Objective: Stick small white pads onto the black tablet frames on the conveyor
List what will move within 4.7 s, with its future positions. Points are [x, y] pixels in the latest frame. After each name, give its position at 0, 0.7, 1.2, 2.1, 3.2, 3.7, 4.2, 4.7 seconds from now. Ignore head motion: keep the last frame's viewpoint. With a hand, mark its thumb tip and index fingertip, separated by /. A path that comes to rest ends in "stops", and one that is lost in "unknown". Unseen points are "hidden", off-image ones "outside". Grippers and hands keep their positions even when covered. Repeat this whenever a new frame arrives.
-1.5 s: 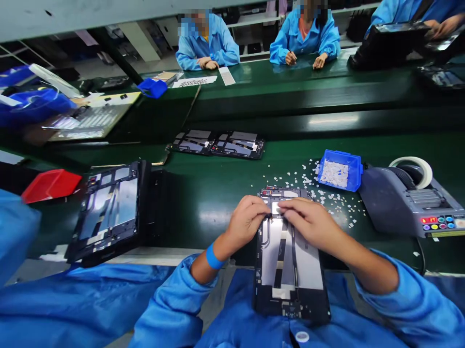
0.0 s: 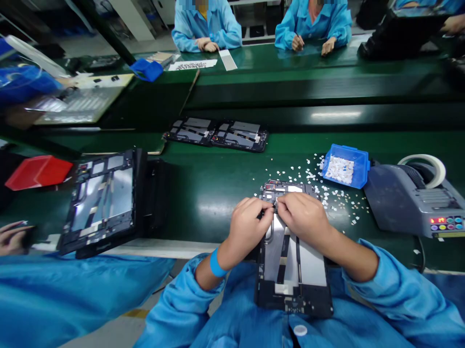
left hand: [269, 208]/[271, 213] [263, 207]/[264, 210] [265, 208]/[267, 211] [260, 207]/[264, 208] [258, 206]/[268, 198] [257, 204]/[269, 197] [254, 210]/[268, 202] [262, 204]/[272, 195]
right hand: [280, 204]/[277, 207] [340, 180]/[341, 185] [273, 203]/[274, 209] [322, 188]/[319, 189] [279, 195]/[280, 200] [280, 208]/[273, 205] [330, 217]/[316, 207] [455, 237]/[444, 239]

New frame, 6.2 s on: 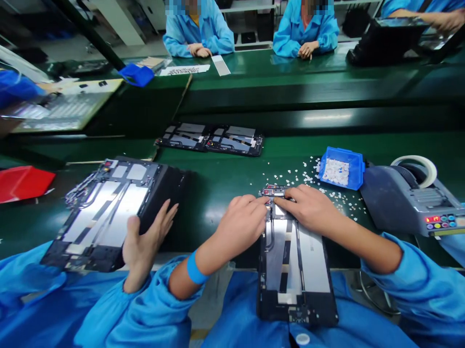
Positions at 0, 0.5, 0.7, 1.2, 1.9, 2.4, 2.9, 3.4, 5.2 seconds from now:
black tablet frame with silver panel: [295, 254] [295, 254] [295, 254] [295, 254] [295, 254] [295, 254] [295, 254] [295, 254] [124, 215]
left hand: [199, 226]/[208, 204] [256, 206]/[255, 207] [269, 204]/[269, 209] [265, 218]/[268, 219] [271, 200]/[270, 205] [270, 199]/[270, 205] [268, 200]/[269, 204] [267, 201]/[267, 201] [114, 197]/[110, 185]
right hand: [287, 205]/[275, 200] [287, 205]/[277, 201] [287, 205]/[277, 201] [288, 206]/[277, 200] [289, 204]/[278, 201] [289, 205]/[277, 201] [289, 205]/[277, 201] [289, 205]/[276, 200] [315, 235]/[304, 215]

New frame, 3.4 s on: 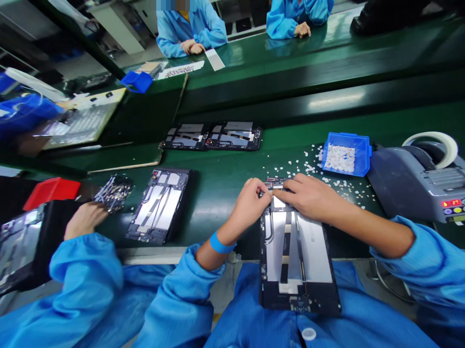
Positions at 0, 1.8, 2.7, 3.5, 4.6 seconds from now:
black tablet frame with silver panel: [297, 246] [134, 215] [139, 210] stops
left hand: [266, 195]/[265, 194] [123, 199]/[119, 189] [264, 192]/[268, 189] [267, 200]/[269, 203] [262, 199]/[264, 200]
right hand: [288, 197]/[275, 193] [314, 226]/[303, 207] [271, 191]/[268, 194] [273, 196]/[268, 196] [270, 194]/[270, 197]

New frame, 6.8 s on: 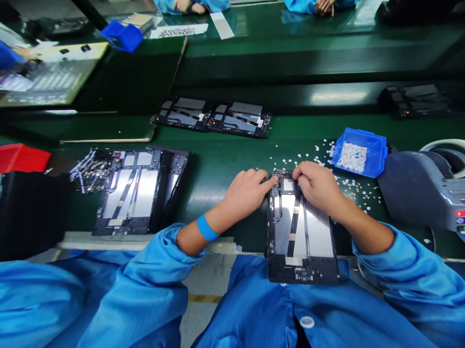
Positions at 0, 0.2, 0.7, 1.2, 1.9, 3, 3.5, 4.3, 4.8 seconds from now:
left hand: [266, 187]/[275, 180] [261, 189]/[274, 179] [263, 195]/[275, 187] [269, 190]/[277, 183] [309, 207]/[308, 197] [274, 183]/[274, 187] [278, 176]/[278, 180] [276, 175]/[278, 179] [276, 176]/[277, 176]
right hand: [300, 175]/[291, 179] [295, 186]/[283, 184] [311, 192]/[296, 186] outside [362, 215]/[354, 217] [292, 182]/[283, 178] stops

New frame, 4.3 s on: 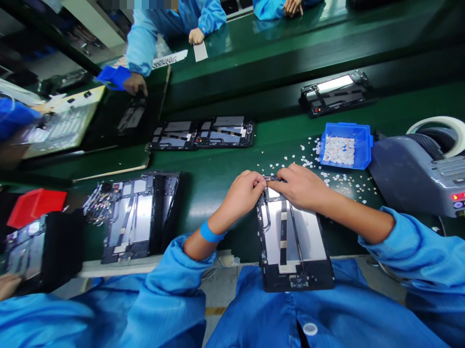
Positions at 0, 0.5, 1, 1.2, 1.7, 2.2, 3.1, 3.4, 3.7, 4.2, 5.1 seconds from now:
left hand: [261, 183]/[264, 187] [261, 185]/[263, 184] [264, 185]/[266, 180] [263, 186]/[265, 183] [261, 181]/[261, 186] [263, 180]/[258, 188] [261, 182]/[256, 189] [263, 182]/[257, 189] [261, 186]/[258, 189] [256, 193]/[257, 197] [260, 194]/[259, 193]
right hand: [279, 187]/[270, 185] [279, 187]/[269, 185] [279, 187]/[270, 185] [279, 187]/[270, 184] [279, 187]/[271, 185] [279, 185]/[274, 186] [275, 182]/[269, 184] [277, 185]/[274, 187] [277, 189]/[276, 192] [268, 190]/[268, 194] [262, 195]/[267, 204]

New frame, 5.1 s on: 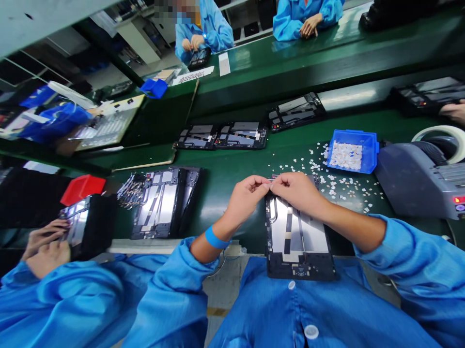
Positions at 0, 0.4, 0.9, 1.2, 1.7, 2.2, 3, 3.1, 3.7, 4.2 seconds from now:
left hand: [270, 186]/[269, 185] [266, 185]/[266, 187] [268, 196]/[270, 199] [268, 196]/[270, 199] [267, 193]/[269, 196] [271, 183]/[272, 185] [271, 181]/[273, 184] [271, 181]/[273, 184] [270, 182]/[270, 182] [272, 185]/[268, 178]
right hand: [272, 187]/[275, 195] [276, 186]/[274, 192] [288, 184]/[278, 181] [288, 184]/[279, 181] [288, 183]/[280, 181] [290, 182]/[279, 181] [289, 182]/[281, 181] [290, 182]/[281, 181] [289, 182]/[280, 181] [289, 183]/[277, 180]

